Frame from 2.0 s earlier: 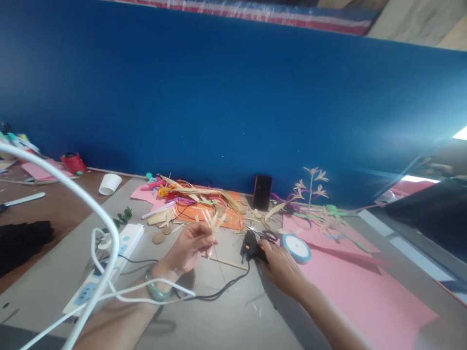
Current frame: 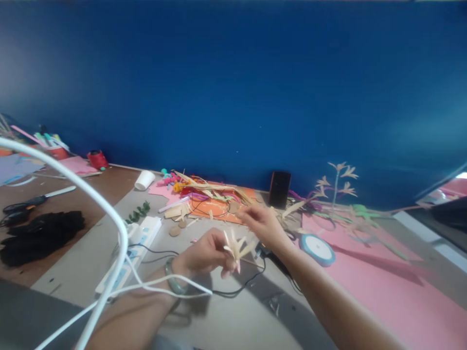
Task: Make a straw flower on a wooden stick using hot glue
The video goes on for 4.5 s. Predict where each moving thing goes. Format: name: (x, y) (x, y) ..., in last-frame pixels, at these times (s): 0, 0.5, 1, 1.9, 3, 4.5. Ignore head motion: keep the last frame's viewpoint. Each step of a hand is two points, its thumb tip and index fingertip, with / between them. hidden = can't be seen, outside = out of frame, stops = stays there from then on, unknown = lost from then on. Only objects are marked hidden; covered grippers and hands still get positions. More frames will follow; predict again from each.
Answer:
straw flower on thin stem: (237, 250) (229, 241) (227, 231) (225, 215) (228, 220) (233, 224)
small straw petal: (191, 223) hidden hidden (256, 219) (263, 231) (258, 227)
left hand: (237, 264)/(233, 267) (228, 258)/(229, 259) (227, 246)/(224, 247) (228, 230)/(221, 229) (232, 234)/(224, 234) (233, 235)/(225, 236)

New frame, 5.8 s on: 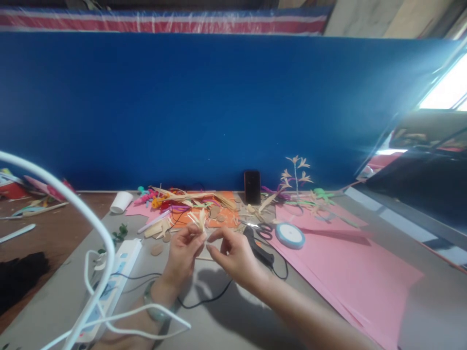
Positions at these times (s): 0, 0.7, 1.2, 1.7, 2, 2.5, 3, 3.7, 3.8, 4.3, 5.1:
straw flower on thin stem: (200, 222) (201, 220) (205, 226) (207, 228) (206, 228) (207, 225) (209, 226) (201, 216) stops
black hot glue gun: (258, 248) (258, 248) (258, 248) (258, 248) (258, 248) (258, 248) (258, 248) (258, 248) (253, 244) (247, 246) (187, 212)
left hand: (206, 234)/(197, 236) (206, 233)/(202, 236) (209, 238)/(204, 242) (209, 239)/(204, 246) (210, 239)/(203, 247) (209, 238)/(204, 244) (211, 240)/(203, 246) (204, 231)/(199, 235) (204, 230)/(200, 234) (203, 229)/(200, 230) (204, 231)/(202, 234)
right hand: (211, 246)/(211, 244) (215, 242)/(216, 241) (211, 235)/(216, 239) (213, 236)/(214, 240) (212, 236)/(215, 238) (214, 237)/(215, 235) (212, 239)/(215, 235) (241, 234)/(243, 233) (256, 240)/(257, 237) (263, 256)/(259, 246) (201, 216)/(215, 215)

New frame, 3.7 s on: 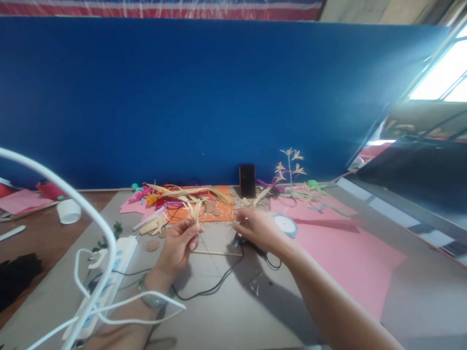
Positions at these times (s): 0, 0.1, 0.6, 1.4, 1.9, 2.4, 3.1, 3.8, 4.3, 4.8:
black hot glue gun: (250, 242) (247, 236) (246, 235) (220, 193) (229, 196) (229, 212) (232, 220) (231, 223) (227, 225) (226, 225)
right hand: (236, 227)/(238, 226) (251, 232)/(252, 230) (258, 247)/(254, 238) (194, 210)/(208, 209) (207, 213)/(218, 209) (219, 230)/(223, 220) (228, 233)/(224, 231) (228, 231)/(230, 247) (223, 232)/(230, 251) (222, 232)/(232, 252)

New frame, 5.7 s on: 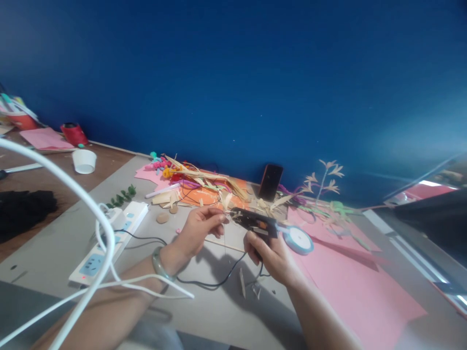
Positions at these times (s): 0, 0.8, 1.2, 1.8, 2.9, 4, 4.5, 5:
straw flower on thin stem: (225, 204) (226, 204) (226, 203) (222, 201) (223, 201) (228, 203) (233, 208) (233, 210)
black hot glue gun: (256, 224) (256, 224) (256, 224) hidden (281, 243) stops
small straw petal: (242, 283) (242, 283) (242, 283) (242, 283) (242, 280) (240, 214) (238, 215) (238, 210)
left hand: (227, 215)/(222, 216) (227, 215)/(221, 215) (226, 214)/(222, 215) (224, 214)/(220, 213) (224, 215)/(220, 215) (229, 219)/(224, 221) (232, 223)/(229, 225) (233, 224)/(231, 227)

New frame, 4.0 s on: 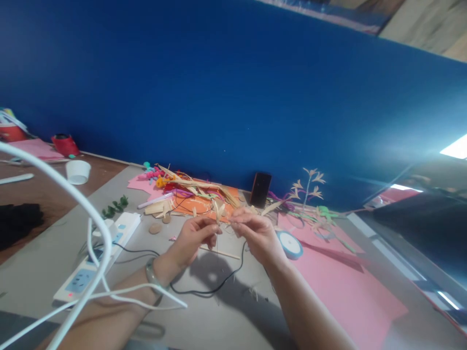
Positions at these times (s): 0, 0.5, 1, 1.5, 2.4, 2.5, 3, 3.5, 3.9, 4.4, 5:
left hand: (219, 226)/(215, 228) (222, 230)/(220, 232) (223, 231)/(221, 234) (223, 231)/(220, 230) (224, 229)/(221, 232) (224, 229)/(221, 232) (223, 230)/(221, 236) (216, 222)/(212, 226) stops
right hand: (232, 224)/(233, 224) (229, 225)/(232, 223) (228, 224)/(233, 217) (228, 223)/(233, 217) (228, 224)/(232, 218) (227, 224)/(232, 218) (229, 224)/(234, 219) (219, 227)/(226, 233) (216, 231)/(215, 241) (217, 232)/(216, 242) (217, 236)/(216, 244)

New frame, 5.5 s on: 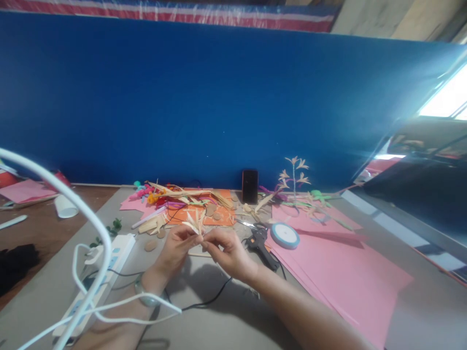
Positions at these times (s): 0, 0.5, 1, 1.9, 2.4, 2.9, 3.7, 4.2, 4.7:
straw flower on thin stem: (196, 225) (203, 217) (200, 218) (195, 225) (196, 221) (198, 217) (196, 219) (197, 223) (203, 233)
left hand: (202, 237)/(199, 238) (196, 232)/(200, 232) (200, 236)/(200, 233) (200, 237)/(198, 243) (201, 236)/(199, 237) (201, 230)/(200, 234) (201, 234)/(199, 234) (202, 235)/(202, 240) (206, 243)/(207, 247)
right hand: (202, 242)/(203, 250) (206, 236)/(208, 244) (202, 237)/(205, 247) (202, 244)/(201, 251) (204, 242)/(204, 249) (207, 237)/(206, 244) (204, 239)/(205, 248) (204, 245)/(211, 240) (216, 233)/(216, 231)

